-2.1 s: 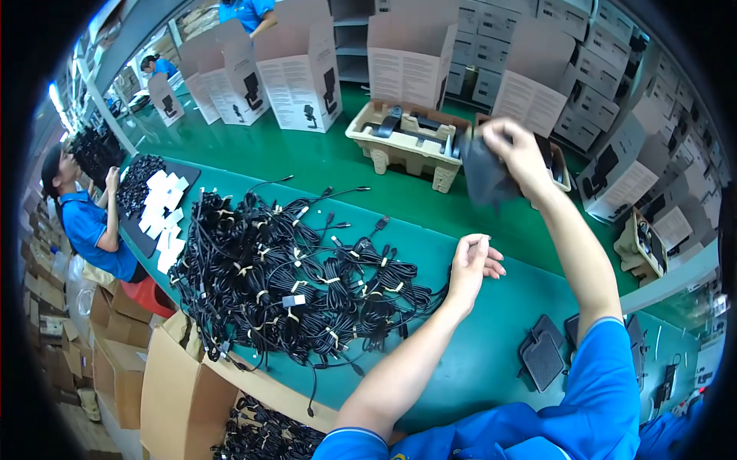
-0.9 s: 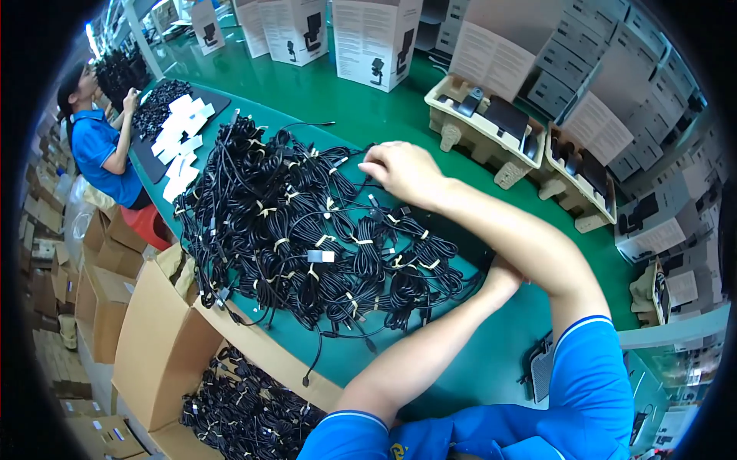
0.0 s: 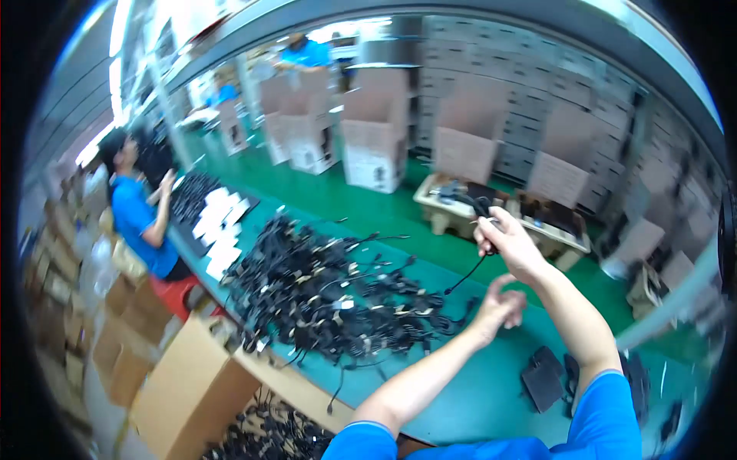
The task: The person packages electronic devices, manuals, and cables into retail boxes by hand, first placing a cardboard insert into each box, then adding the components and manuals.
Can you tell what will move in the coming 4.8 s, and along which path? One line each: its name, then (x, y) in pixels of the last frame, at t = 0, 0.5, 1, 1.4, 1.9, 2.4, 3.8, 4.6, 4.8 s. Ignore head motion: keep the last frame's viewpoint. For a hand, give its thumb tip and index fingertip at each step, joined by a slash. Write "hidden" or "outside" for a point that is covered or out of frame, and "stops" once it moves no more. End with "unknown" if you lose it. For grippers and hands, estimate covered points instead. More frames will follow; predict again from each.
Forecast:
coiled black USB cable: (484, 219) (506, 316) (535, 329) (540, 320) (593, 337) (597, 321) hidden (494, 210) (494, 216)
molded pulp tray with microphone: (461, 205) (461, 205) (461, 205) (461, 205) (461, 205) (486, 226) (525, 231) stops
left hand: (517, 294)/(515, 280) (537, 328)/(539, 327) (545, 346)/(550, 343) (512, 327)/(508, 311) (461, 195)/(452, 183) (466, 202)/(460, 208) (490, 227)/(479, 216) (487, 239)/(495, 216) (486, 237)/(496, 220)
right hand: (483, 220)/(477, 221) (528, 325)/(525, 321) (552, 345)/(559, 336) (555, 333)/(551, 331) (609, 344)/(609, 340) (613, 324)/(610, 317) (480, 198)/(485, 193) (501, 227)/(501, 221) (502, 231)/(500, 226)

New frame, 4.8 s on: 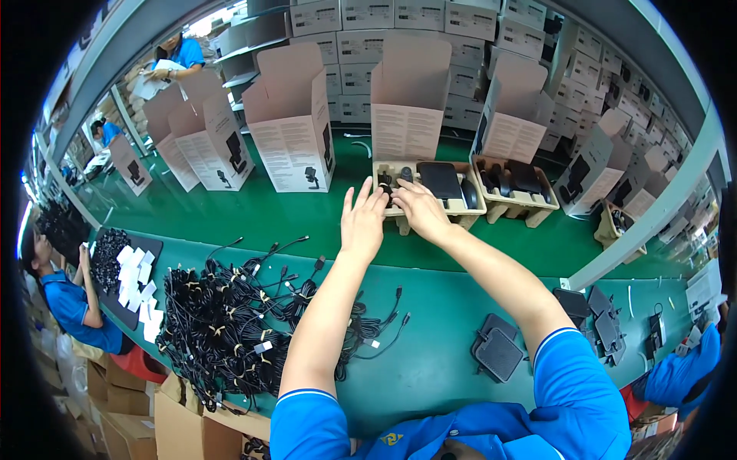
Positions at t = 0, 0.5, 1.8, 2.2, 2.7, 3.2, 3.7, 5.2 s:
black square pop filter: (440, 178) (440, 178) (440, 178) (440, 178) (440, 178) (440, 178) (440, 178) (496, 206)
coiled black USB cable: (386, 184) (389, 183) (396, 178) (399, 181) (397, 181) (412, 190) (412, 190) (433, 198)
molded pulp tray with microphone: (428, 192) (428, 192) (439, 192) (445, 193) (446, 193) (450, 195) (455, 194) (479, 213)
white retail box with blue flap: (291, 138) (291, 138) (291, 138) (291, 138) (291, 138) (320, 139) (366, 175) (357, 196)
left hand: (380, 214)/(386, 194) (386, 217)/(387, 192) (398, 215)/(406, 194) (393, 208)/(402, 189) (391, 210)/(408, 190) (302, 142)/(302, 128) (362, 170)/(391, 121) (367, 153)/(364, 140)
right hand: (397, 202)/(395, 196) (404, 188)/(399, 176) (436, 186)/(431, 173) (451, 195)/(444, 183) (453, 197)/(445, 187) (461, 198)/(453, 191) (461, 197)/(456, 192) (507, 243)/(499, 246)

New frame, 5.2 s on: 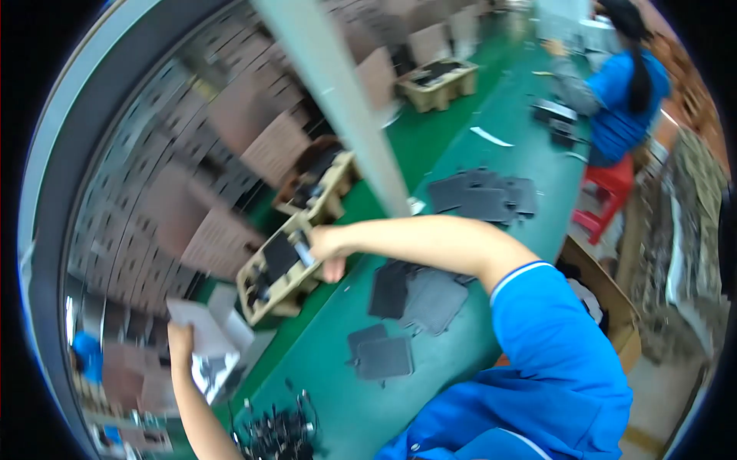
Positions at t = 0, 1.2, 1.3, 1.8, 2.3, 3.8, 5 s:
coiled black USB cable: (252, 294) (265, 281) (267, 279) hidden hidden hidden hidden
molded pulp tray with microphone: (280, 270) (296, 255) (297, 254) (294, 268) (299, 262) hidden hidden
white retail box with blue flap: (221, 348) (241, 324) (241, 325) (241, 318) (251, 322) (209, 354) (199, 373)
left hand: (190, 329)/(184, 321) (206, 321)/(200, 328) (209, 319)/(205, 326) (217, 306)/(210, 309) (208, 343)/(215, 348) (182, 340)/(161, 335) (139, 349)/(143, 352)
right hand: (321, 259)/(324, 264) (330, 237)/(328, 233) (332, 235)/(331, 231) (328, 249)/(329, 238) (308, 244)/(319, 243) (185, 325)/(182, 312) (164, 348)/(135, 334)

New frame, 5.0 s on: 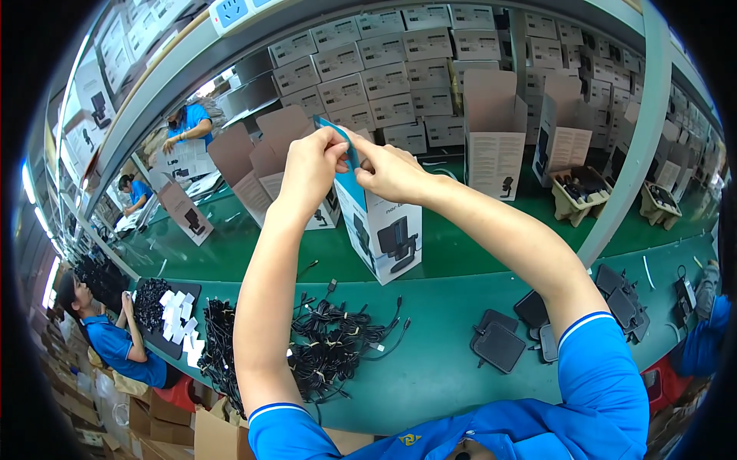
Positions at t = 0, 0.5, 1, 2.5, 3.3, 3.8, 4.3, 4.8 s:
white retail box with blue flap: (382, 221) (392, 222) (406, 217) (454, 152) stops
molded pulp tray with microphone: (580, 191) (580, 191) (580, 191) (596, 186) (493, 216) (478, 225) (480, 227) (495, 223)
white retail box with blue flap: (288, 155) (288, 155) (288, 155) (288, 155) (288, 155) (336, 174) (336, 210) (389, 228)
black square pop filter: (588, 179) (588, 179) (588, 179) (605, 176) (513, 196) (490, 203) (501, 201) (508, 199)
left hand: (340, 148)/(341, 154) (349, 149)/(345, 151) (288, 254)/(284, 240) (418, 245)/(413, 226) (415, 215)/(420, 218) (331, 178)/(328, 174) (389, 198)/(386, 193) (457, 289)/(465, 258)
right hand: (368, 172)/(345, 135) (372, 174)/(352, 134) (394, 169)/(389, 144) (577, 196)/(586, 198) (427, 240)/(431, 239) (518, 198)/(526, 196) (517, 204)/(512, 206) (517, 206)/(512, 209)

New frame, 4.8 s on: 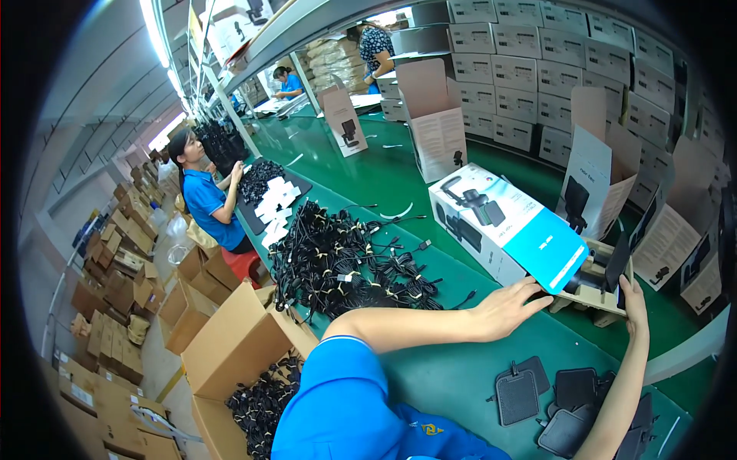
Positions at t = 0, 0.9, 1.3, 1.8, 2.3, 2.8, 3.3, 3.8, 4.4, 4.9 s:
molded pulp tray with microphone: (593, 278) (604, 280) (609, 287) (617, 294) (617, 294) (617, 294) (620, 294) (606, 290) (608, 291) (612, 297)
white retail box with blue flap: (489, 219) (499, 209) (507, 208) (511, 215) (517, 215) (520, 219) (539, 227) (530, 229) (535, 231) (539, 236)
black square pop filter: (617, 262) (632, 262) (646, 278) (651, 291) (664, 281) (648, 293) (642, 293) (629, 290) stops
left hand: (525, 317)/(549, 293) (535, 258)/(550, 232) (533, 217)/(534, 203) (500, 200)/(498, 204) (504, 202)/(502, 206) (514, 203)/(512, 204) (539, 214)/(538, 214) (547, 228)/(546, 228) (528, 204)/(521, 182) (513, 196)/(501, 184)
right hand: (624, 277)/(619, 277) (630, 284)/(625, 286) (632, 287)/(628, 289) (639, 265)/(645, 262) (654, 239)/(650, 242) (629, 267)/(635, 258) (641, 303)/(644, 303) (631, 306)/(632, 303) (634, 310)/(634, 305) (638, 310)/(639, 306)

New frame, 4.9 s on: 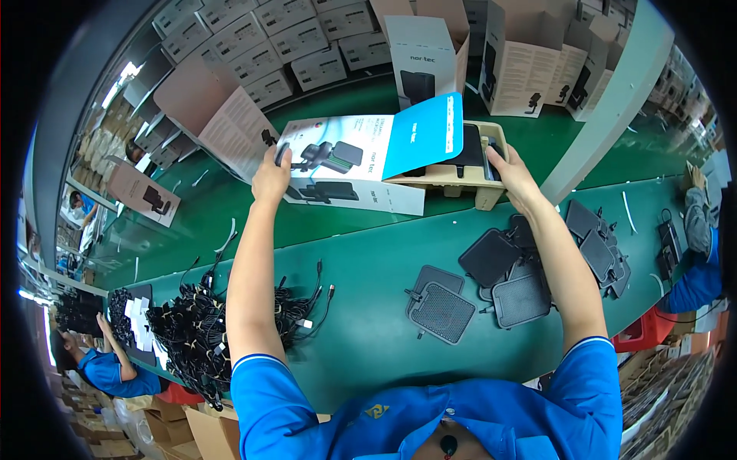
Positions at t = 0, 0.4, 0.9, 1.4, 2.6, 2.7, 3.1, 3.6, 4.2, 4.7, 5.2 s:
molded pulp tray with microphone: (451, 161) (452, 155) (469, 144) (475, 146) (487, 145) (486, 144) (486, 152) (512, 162) hidden hidden hidden
white retail box with blue flap: (343, 161) (339, 158) (348, 155) (359, 149) (368, 129) (365, 128) (360, 165) (362, 167) (382, 160) (383, 154) (379, 163)
black square pop filter: (466, 146) (466, 142) (477, 131) (478, 133) (477, 131) (476, 130) (475, 137) hidden hidden hidden hidden
left hand: (290, 149)/(275, 147) (286, 154)/(274, 152) (292, 150)/(278, 148) (327, 144)/(314, 127) (415, 195)/(387, 171) (398, 197)/(375, 175) (427, 220)/(414, 194) (293, 161)/(294, 167) (303, 157)/(303, 160) (308, 160)/(305, 158) (336, 124)/(329, 120)
right hand: (494, 148)/(493, 143) (502, 157)/(500, 146) (510, 147)/(508, 131) (513, 150)/(511, 135) (511, 152)/(513, 143) (511, 152)/(513, 142) (504, 159)/(508, 146) (507, 160)/(513, 146) (447, 165)/(444, 155) (464, 132)/(458, 123) (369, 96)/(352, 60)

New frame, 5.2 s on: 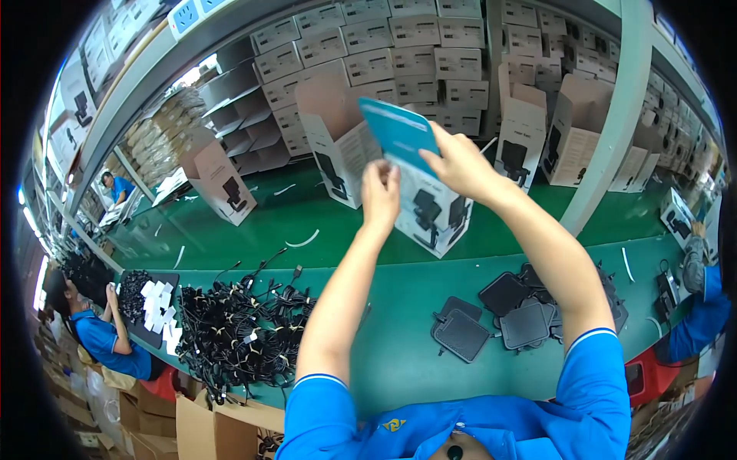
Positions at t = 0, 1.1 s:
left hand: (398, 172)/(392, 168) (445, 131)/(435, 122)
right hand: (433, 153)/(424, 127) (446, 146)/(433, 113)

